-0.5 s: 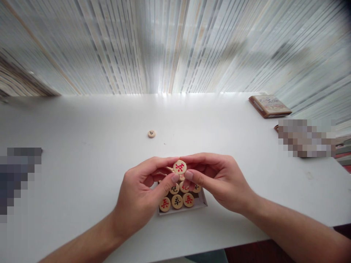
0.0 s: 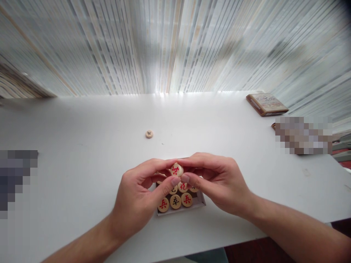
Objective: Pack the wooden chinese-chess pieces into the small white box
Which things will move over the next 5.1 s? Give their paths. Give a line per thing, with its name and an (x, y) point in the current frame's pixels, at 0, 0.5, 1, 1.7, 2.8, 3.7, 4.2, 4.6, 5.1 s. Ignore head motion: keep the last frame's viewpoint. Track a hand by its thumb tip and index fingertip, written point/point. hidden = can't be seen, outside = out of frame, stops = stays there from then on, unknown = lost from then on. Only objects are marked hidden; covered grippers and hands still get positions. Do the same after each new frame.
round wooden chess piece with red character: (177, 170) (179, 171) (183, 176) (181, 175) (181, 176) (184, 177) (186, 182) (186, 185) (184, 184)
left hand: (180, 177)/(183, 163) (179, 175)/(185, 164) (181, 176)/(190, 166) (177, 172)/(185, 171) (177, 174)/(175, 171) (187, 180)/(182, 176) (188, 185)/(184, 183) (187, 187)/(184, 187) (189, 186)/(181, 187)
right hand: (181, 178)/(174, 162) (181, 175)/(175, 167) (177, 183)/(185, 175) (182, 179)/(183, 170) (179, 184)/(173, 167) (181, 175)/(177, 171) (178, 181)/(181, 180) (178, 191)/(184, 181) (179, 188)/(177, 182)

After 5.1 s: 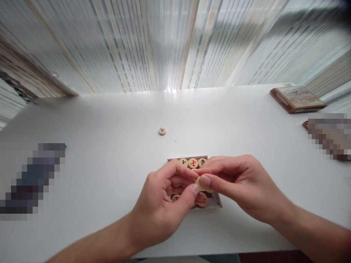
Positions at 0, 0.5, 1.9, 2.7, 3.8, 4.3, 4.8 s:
round wooden chess piece with red character: (202, 183) (196, 186) (194, 173) (200, 175) (198, 176) (197, 168) (196, 175)
left hand: (206, 185)/(198, 185) (200, 193)/(197, 185) (195, 171)/(194, 168) (200, 186)/(202, 172) (202, 190)/(197, 172) (203, 179)/(195, 165) (196, 182)/(197, 173)
right hand: (197, 186)/(194, 180) (200, 187)/(195, 173) (194, 188)/(191, 163) (197, 190)/(197, 172) (198, 186)/(192, 172) (199, 178)/(192, 161) (192, 186)/(187, 168)

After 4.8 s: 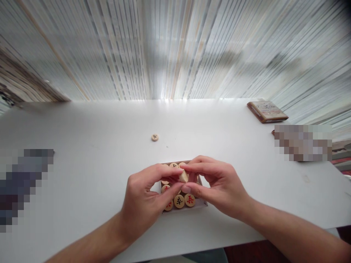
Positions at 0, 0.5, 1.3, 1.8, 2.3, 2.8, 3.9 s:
round wooden chess piece with red character: (183, 176) (185, 176) (191, 190) (201, 198) (202, 199) stops
left hand: (184, 183)/(185, 175) (183, 181)/(186, 172) (186, 194)/(190, 185) (176, 184)/(178, 171) (173, 180)/(180, 174) (172, 178)/(179, 173) (145, 139)/(145, 132)
right hand: (181, 187)/(177, 171) (185, 181)/(180, 170) (187, 198)/(187, 191) (205, 200)/(205, 201) (203, 199)/(205, 202) (202, 203)/(203, 202) (199, 164)/(200, 172)

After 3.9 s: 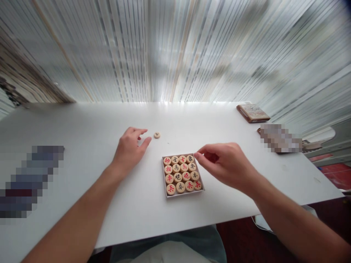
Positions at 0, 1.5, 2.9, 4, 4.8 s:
round wooden chess piece with black character: (157, 134) (175, 154) (177, 154) (178, 157) (179, 157)
left hand: (149, 136)/(148, 131) (177, 154)/(179, 149) (181, 157)/(181, 148) (181, 163)/(185, 151) (181, 165)/(183, 152)
right hand: (197, 154)/(198, 162) (174, 159)/(174, 151) (177, 153)/(175, 154) (177, 157)/(177, 158) (179, 154)/(179, 159)

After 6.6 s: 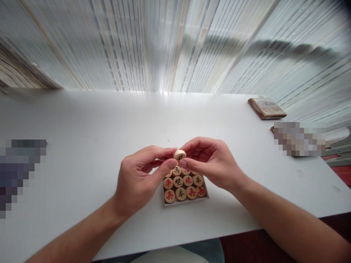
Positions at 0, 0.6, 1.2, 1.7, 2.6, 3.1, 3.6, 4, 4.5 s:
left hand: (177, 162)/(181, 153) (180, 160)/(175, 151) (180, 158)/(178, 147) (179, 156)/(182, 148) (180, 160)/(180, 146) (183, 163)/(186, 152) (181, 161)/(186, 151) (187, 165)/(187, 154) (187, 170)/(185, 154)
right hand: (177, 175)/(180, 155) (176, 172)/(176, 150) (178, 161)/(174, 144) (179, 164)/(179, 151) (181, 155)/(182, 158) (177, 171)/(178, 156) (180, 154)/(180, 159) (176, 173)/(182, 162) (178, 161)/(182, 163)

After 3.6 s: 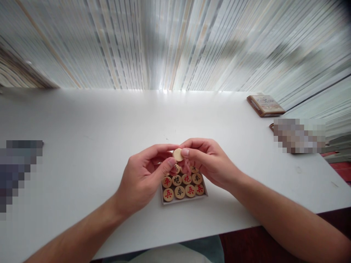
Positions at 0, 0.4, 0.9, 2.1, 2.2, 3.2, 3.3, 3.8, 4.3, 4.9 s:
round wooden chess piece with black character: (178, 155) (181, 158) (180, 158) (181, 161) (180, 160) (174, 153) (174, 153) (188, 154) (210, 186) (201, 189)
left hand: (180, 159)/(184, 149) (185, 164)/(185, 152) (185, 168)/(183, 152) (182, 168)/(186, 156) (182, 166)/(186, 154) (175, 157)/(172, 147) (177, 159)/(173, 148) (168, 150)/(171, 152) stops
right hand: (178, 152)/(178, 157) (174, 171)/(181, 160) (176, 159)/(181, 161) (175, 166)/(183, 164) (175, 164)/(181, 162) (175, 160)/(173, 151) (173, 161)/(174, 153) (187, 161)/(189, 156) (213, 192)/(210, 188) (206, 195)/(202, 189)

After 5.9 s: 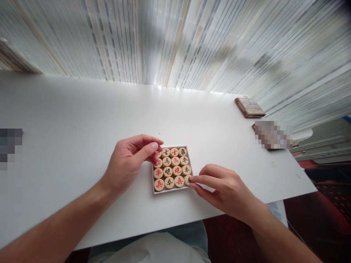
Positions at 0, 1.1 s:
left hand: (161, 143)/(163, 145) (159, 194)/(157, 147)
right hand: (193, 183)/(190, 184) (186, 191)/(177, 144)

